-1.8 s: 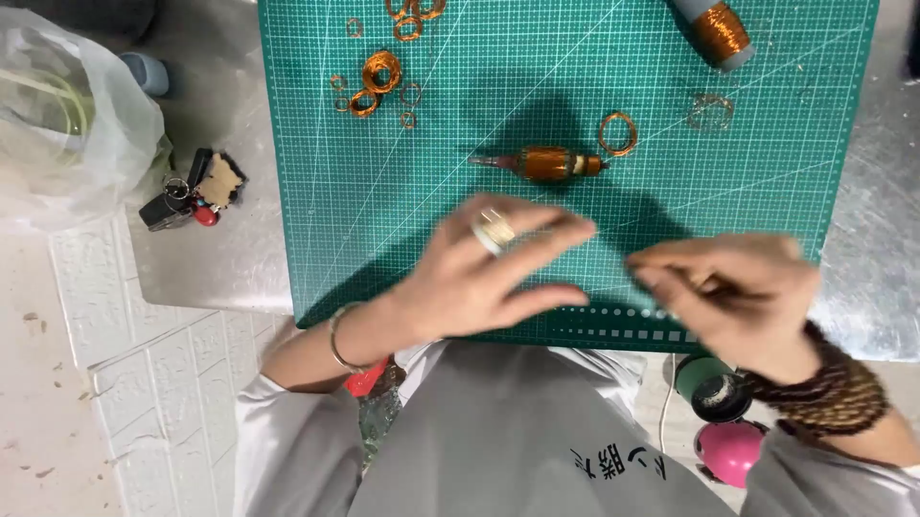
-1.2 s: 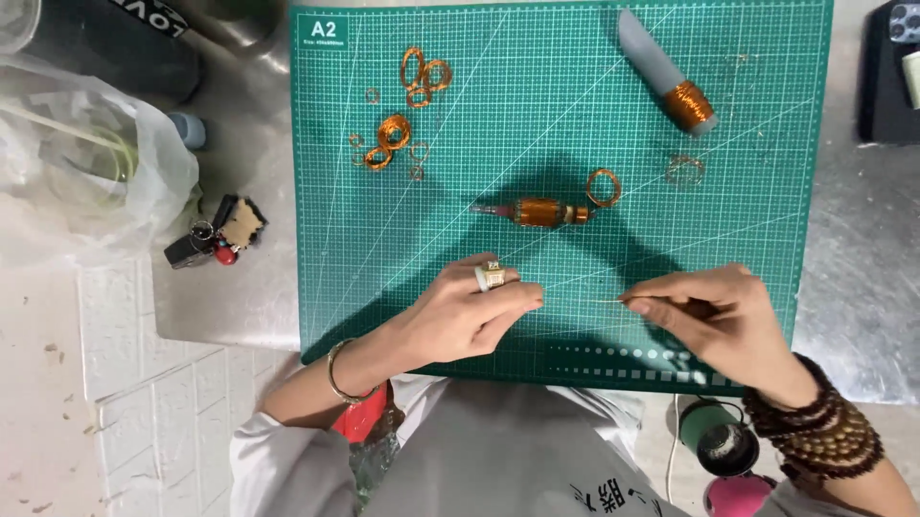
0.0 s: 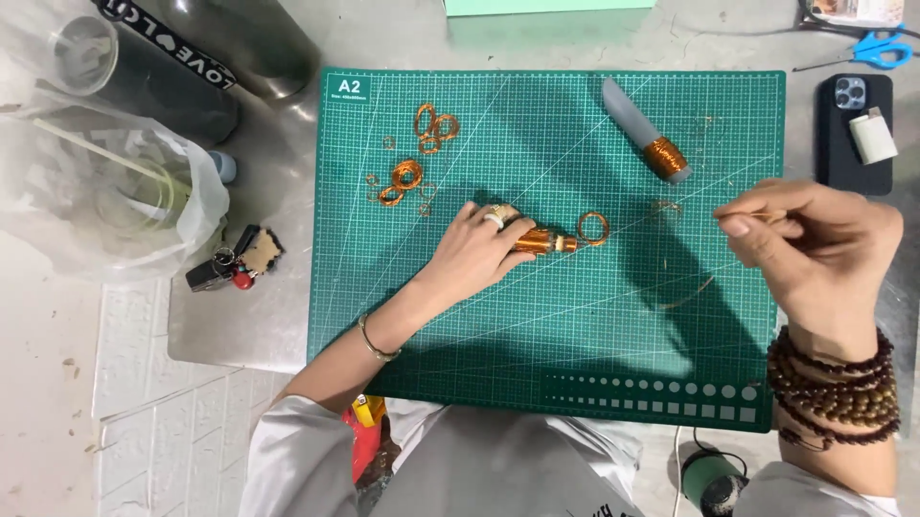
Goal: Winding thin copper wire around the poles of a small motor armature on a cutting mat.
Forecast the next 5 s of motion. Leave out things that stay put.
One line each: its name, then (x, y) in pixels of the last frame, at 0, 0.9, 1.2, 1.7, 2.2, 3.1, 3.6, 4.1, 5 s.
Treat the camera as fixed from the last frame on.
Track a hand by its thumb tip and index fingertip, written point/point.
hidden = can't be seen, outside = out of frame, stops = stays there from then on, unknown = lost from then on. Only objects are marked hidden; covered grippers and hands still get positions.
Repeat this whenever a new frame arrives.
copper-wound motor armature: (535, 240) (574, 175) (567, 168) (572, 170) (569, 176) (567, 164) (575, 150) (579, 158) (583, 164)
small copper wire coil: (592, 227) (603, 220) (600, 194) (588, 211) (580, 223) (581, 210) (582, 202) (589, 200) (602, 204)
thin copper wire strand: (704, 258) (631, 180) (623, 178) (620, 180) (619, 186) (622, 160) (630, 172) (632, 176) (628, 187)
left hand: (530, 252)/(530, 221) (565, 199)/(565, 149) (555, 192)/(559, 143) (562, 194)/(564, 145) (562, 203)/(561, 150) (559, 208)/(550, 129) (557, 181)/(566, 122) (557, 194)/(566, 136) (554, 199)/(570, 142)
right hand: (722, 220)/(728, 211) (643, 191)/(645, 187) (628, 178)/(643, 178) (627, 177)/(640, 181) (627, 178)/(631, 177) (628, 158)/(632, 157) (640, 168)/(650, 164) (635, 182)/(653, 179) (637, 184)/(647, 180)

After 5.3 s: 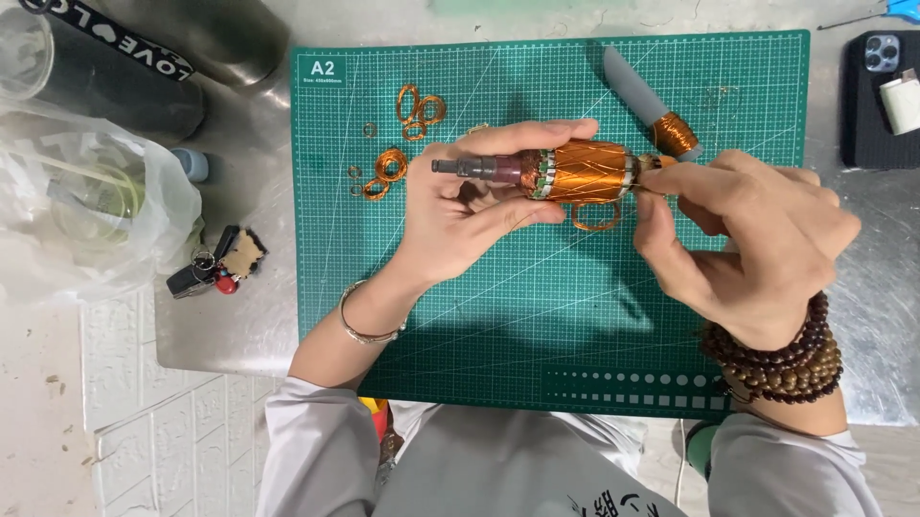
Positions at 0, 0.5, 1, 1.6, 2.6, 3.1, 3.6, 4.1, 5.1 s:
small copper wire coil: (595, 215) (604, 225) (597, 225) (601, 224) (603, 216) (601, 216) (601, 218) (587, 217) (624, 223)

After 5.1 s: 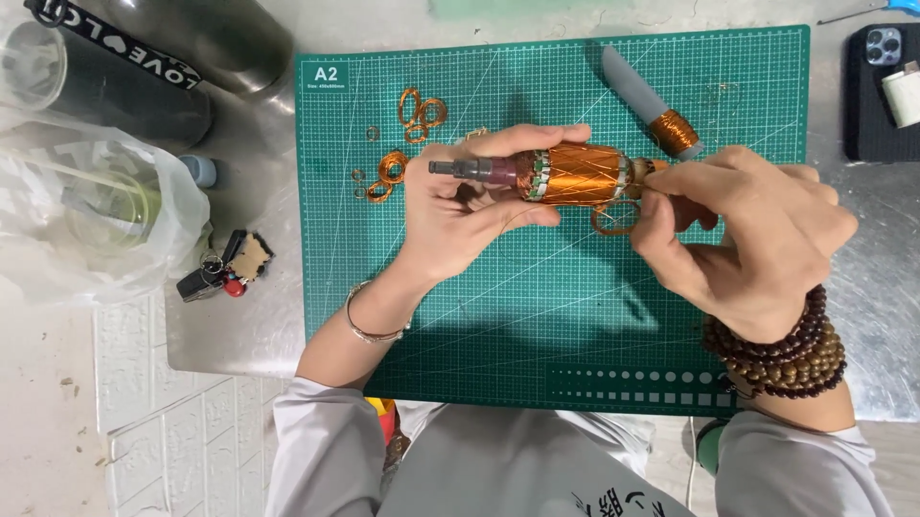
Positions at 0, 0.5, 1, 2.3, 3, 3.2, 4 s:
small copper wire coil: (617, 217) (605, 221) (587, 221) (609, 231) (593, 226) (585, 214) (592, 220)

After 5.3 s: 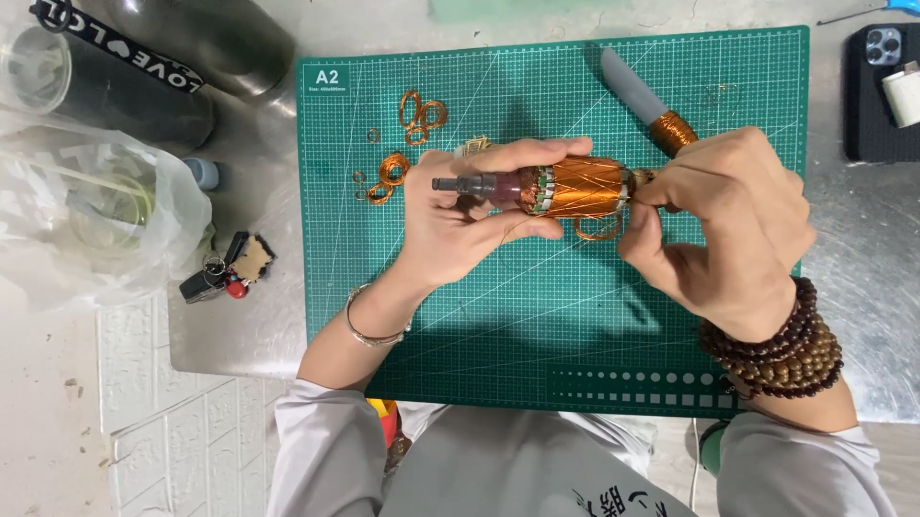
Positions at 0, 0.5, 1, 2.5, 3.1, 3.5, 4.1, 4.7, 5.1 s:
copper-wound motor armature: (576, 187) (575, 184) (538, 181) (517, 190) stops
small copper wire coil: (597, 227) (577, 222) (548, 220) hidden hidden hidden hidden hidden hidden
left hand: (559, 230)/(560, 151) (563, 224)/(569, 156) (536, 213)/(541, 149) (496, 199)/(495, 188) stops
right hand: (638, 192)/(648, 188) (610, 205)/(610, 129) (567, 207)/(539, 164) (554, 194)/(550, 191) (557, 197)/(550, 198) (554, 197)/(553, 197) stops

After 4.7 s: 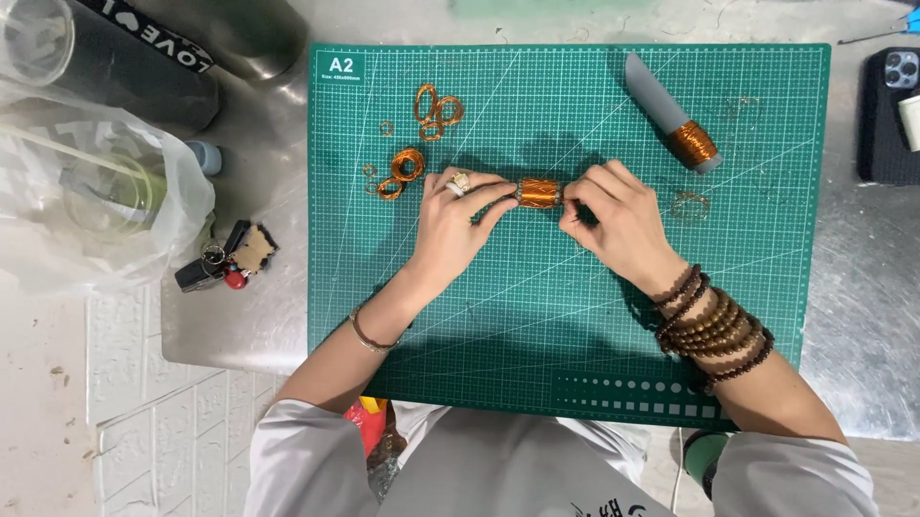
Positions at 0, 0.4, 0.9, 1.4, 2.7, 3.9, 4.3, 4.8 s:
copper-wound motor armature: (538, 192) (537, 193) (536, 193) (536, 191) (538, 195) (519, 203) (493, 205) (493, 205)
thin copper wire strand: hidden hidden hidden hidden hidden (403, 217) (387, 217) (385, 211)
left hand: (513, 197)/(513, 187) (515, 199)/(513, 191) (514, 200)/(513, 193) (514, 196)/(514, 191) (509, 191)/(512, 194) (349, 225)/(354, 225) (324, 220)/(329, 223) (323, 207)/(325, 217)
right hand: (569, 196)/(569, 203) (570, 196)/(569, 201) (570, 196)/(570, 200) (568, 195)/(569, 199) (573, 193)/(574, 195) (555, 214)/(538, 192) (582, 200)/(573, 172) (656, 154)/(641, 137)

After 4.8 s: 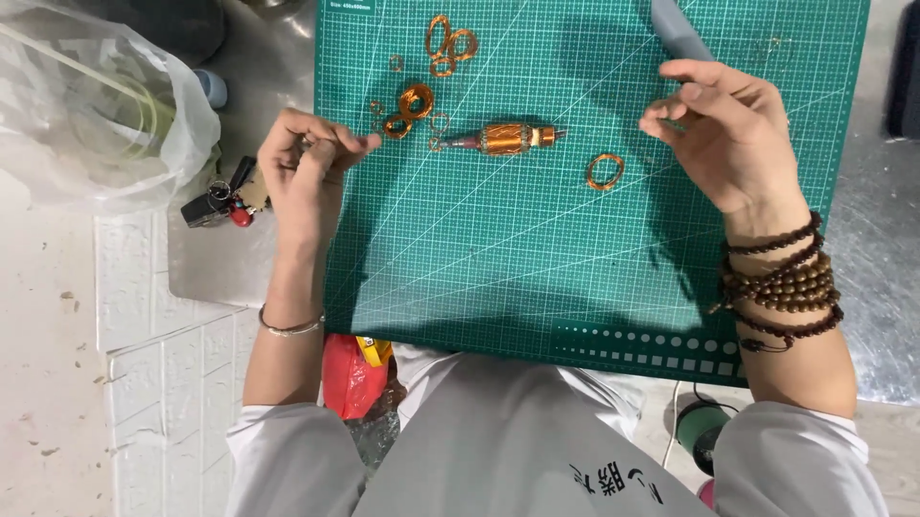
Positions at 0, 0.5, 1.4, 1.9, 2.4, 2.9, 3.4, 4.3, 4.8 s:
copper-wound motor armature: (503, 139) (503, 139) (512, 142) (554, 140) (540, 154) (541, 156) (570, 149) stops
thin copper wire strand: (395, 141) (439, 151) (472, 152) (511, 144) (498, 148) (481, 155) (423, 146) (371, 143) hidden
left hand: (333, 132)/(335, 143) (422, 164)/(422, 164) (470, 150)/(468, 153) (508, 148)/(503, 146) (491, 151)/(489, 154) (476, 157)/(472, 164) (351, 145)/(348, 154) (248, 134)/(258, 156) (496, 167)/(492, 142)
right hand: (680, 86)/(666, 68) (694, 88)/(676, 67) (568, 157)/(559, 113) (656, 138)/(644, 105) (578, 173)/(574, 145) (572, 179)/(573, 161) (601, 165)/(602, 152) (601, 168)/(601, 136) (607, 187)/(603, 172)

